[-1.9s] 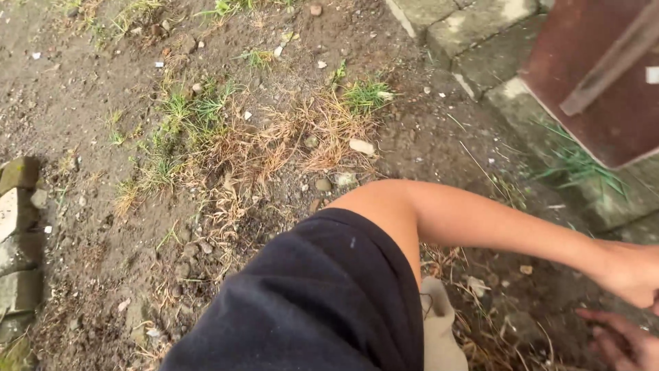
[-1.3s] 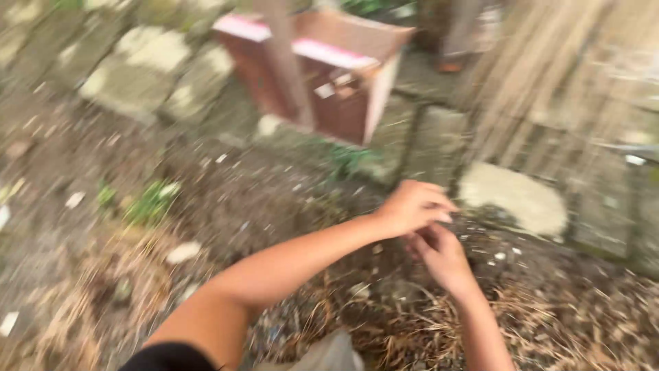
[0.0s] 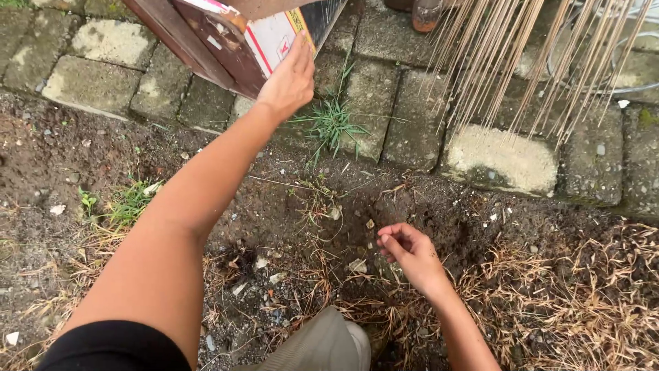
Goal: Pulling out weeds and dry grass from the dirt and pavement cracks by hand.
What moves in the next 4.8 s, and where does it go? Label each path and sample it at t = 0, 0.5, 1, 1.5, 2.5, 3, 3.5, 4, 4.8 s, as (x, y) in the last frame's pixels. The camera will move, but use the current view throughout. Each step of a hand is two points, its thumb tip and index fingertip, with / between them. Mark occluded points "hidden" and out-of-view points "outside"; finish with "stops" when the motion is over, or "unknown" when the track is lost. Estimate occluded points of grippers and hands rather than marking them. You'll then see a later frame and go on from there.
brown box dustpan with wooden handle: (247, 36) (255, 44) (261, 66) stops
left hand: (296, 91)/(299, 73) (309, 92)/(311, 73) (352, 156)/(364, 100) (335, 141)/(328, 104) (325, 138)/(322, 134) (341, 139)/(339, 144) (349, 140)/(349, 139) (342, 146)/(346, 142) (345, 169)/(349, 166)
right hand: (385, 238)/(380, 236) (382, 240)/(376, 238) (402, 267)/(396, 264) (388, 253)/(383, 249) (370, 186)/(364, 186) (338, 103)/(344, 129) (334, 117)/(352, 122) (339, 119)/(356, 121) (341, 141)/(360, 147)

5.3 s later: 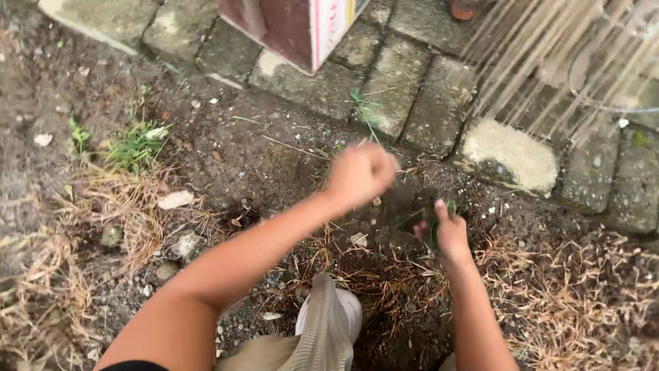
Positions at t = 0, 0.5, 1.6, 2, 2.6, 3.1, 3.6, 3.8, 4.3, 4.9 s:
bunch of green weeds and grass: (430, 218) (411, 217) (411, 216) (405, 235) (390, 238) (340, 209) (346, 188) (346, 190) (359, 225) (460, 245)
left hand: (389, 167)/(383, 173) (371, 108)/(368, 91) (369, 121)/(367, 114) (402, 233)/(409, 198) (329, 188)/(350, 165) (337, 193)/(330, 194) (329, 192)/(330, 189) (327, 197)/(328, 194) (341, 240)/(342, 233) (404, 193)/(396, 187)
right hand: (436, 201)/(420, 216) (418, 193)/(401, 209) (419, 190)/(400, 208) (415, 213)/(404, 212) (388, 206)/(383, 219) (351, 184)/(335, 188) (339, 181)/(336, 178) (338, 187)/(338, 181) (356, 224)/(351, 220) (451, 234)/(444, 231)

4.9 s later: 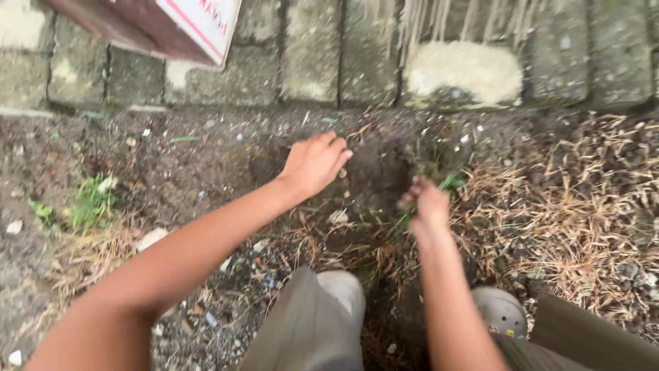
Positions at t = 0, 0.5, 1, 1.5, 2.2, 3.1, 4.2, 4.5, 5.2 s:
bunch of green weeds and grass: (432, 185) (389, 187) (376, 188) (364, 175) (382, 168) (386, 172) (391, 175) (395, 172) (373, 178)
left hand: (348, 156)/(340, 152) (314, 125)/(314, 124) (351, 119)/(335, 118) (328, 135)/(329, 123) (326, 148)/(319, 141) (298, 158)/(292, 161) (295, 171)/(292, 169) (278, 183)/(277, 171) (342, 195)/(332, 186)
right hand: (422, 176)/(414, 175) (408, 152)/(405, 166) (386, 157)/(384, 166) (366, 140)/(361, 150) (365, 150)/(366, 158) (370, 159)/(368, 162) (375, 161)/(374, 166) (381, 158)/(381, 162) (352, 169)/(353, 170)

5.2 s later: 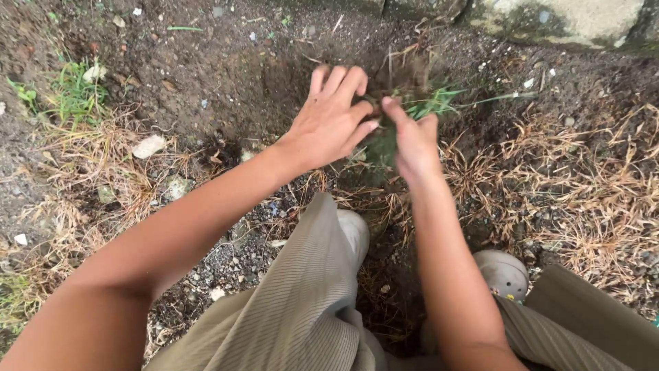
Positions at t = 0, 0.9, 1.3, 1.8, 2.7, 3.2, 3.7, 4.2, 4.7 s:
bunch of green weeds and grass: (412, 113) (470, 107) (451, 105) (445, 106) (440, 106) (454, 102) (420, 108) (406, 121) (371, 117)
left hand: (372, 130)/(361, 116) (318, 175)/(312, 158) (313, 175)/(311, 159) (318, 176)/(315, 160) (302, 179)/(298, 183) (276, 172)/(267, 179) (335, 88)/(320, 99) (377, 141)/(373, 136) (333, 107)/(322, 118)
right hand: (389, 97)/(388, 98) (440, 99)/(460, 97) (420, 107)/(441, 103) (414, 108)/(434, 104) (409, 104)/(436, 105) (423, 99)/(447, 99) (395, 100)/(409, 105) (381, 112)/(391, 123) (348, 125)/(360, 127)

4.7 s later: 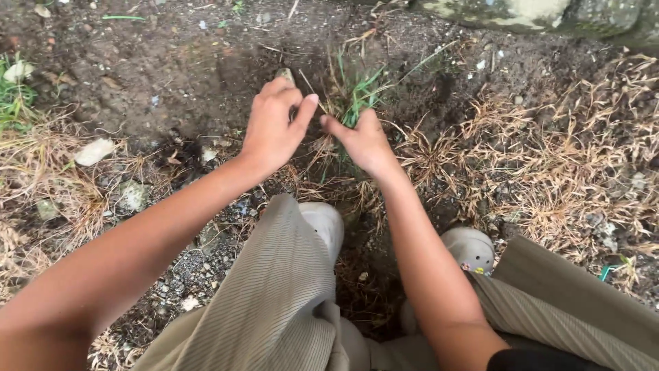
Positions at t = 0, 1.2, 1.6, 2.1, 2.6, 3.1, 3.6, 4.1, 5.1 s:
bunch of green weeds and grass: (352, 108) (423, 93) (423, 94) (423, 94) (420, 93) (397, 106) (371, 118) (370, 113) (388, 92)
left hand: (312, 100)/(301, 112) (318, 168)/(315, 156) (319, 167)/(319, 163) (317, 175)/(324, 150) (325, 172)/(318, 163) (337, 142)/(339, 139) (347, 114)/(347, 113) (341, 76)/(344, 75) (319, 181)/(323, 178)
right hand: (329, 117)/(341, 118) (393, 93)/(416, 90) (391, 94)/(413, 94) (390, 95)/(410, 94) (389, 94)/(411, 93) (377, 139)/(385, 117) (357, 152)/(373, 134) (341, 125)/(341, 122) (358, 108)/(374, 100)

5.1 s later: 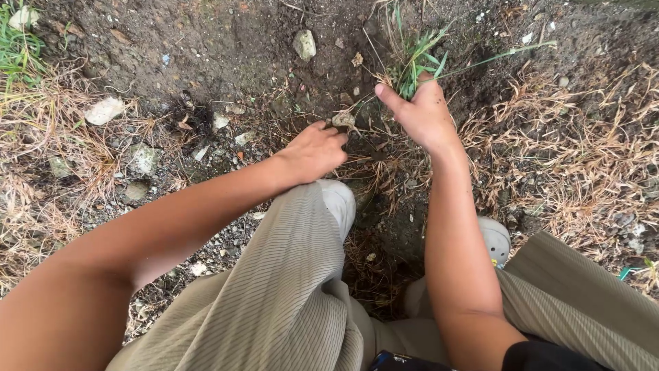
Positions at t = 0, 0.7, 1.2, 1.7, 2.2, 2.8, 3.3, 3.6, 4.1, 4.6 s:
bunch of green weeds and grass: (409, 72) (391, 89) (374, 110) (358, 116) (379, 108) (426, 71) (433, 68) (467, 69) (435, 115) (543, 143)
left hand: (326, 164)/(330, 161) (325, 176)/(346, 158) (335, 148)/(344, 145) (339, 146)/(341, 143) (345, 139)/(361, 133) (383, 106)/(387, 101) (381, 128)/(367, 121) (351, 143)/(366, 128) (383, 150)/(397, 143) (382, 191)/(383, 188)
right hand: (375, 87)/(392, 79) (364, 113)/(381, 106) (364, 149)/(366, 141) (348, 157)/(352, 152) (361, 140)/(361, 131) (394, 99)/(396, 90) (395, 99)/(407, 96) (420, 109)/(434, 100) (490, 126)/(491, 114) (561, 172)/(556, 158)

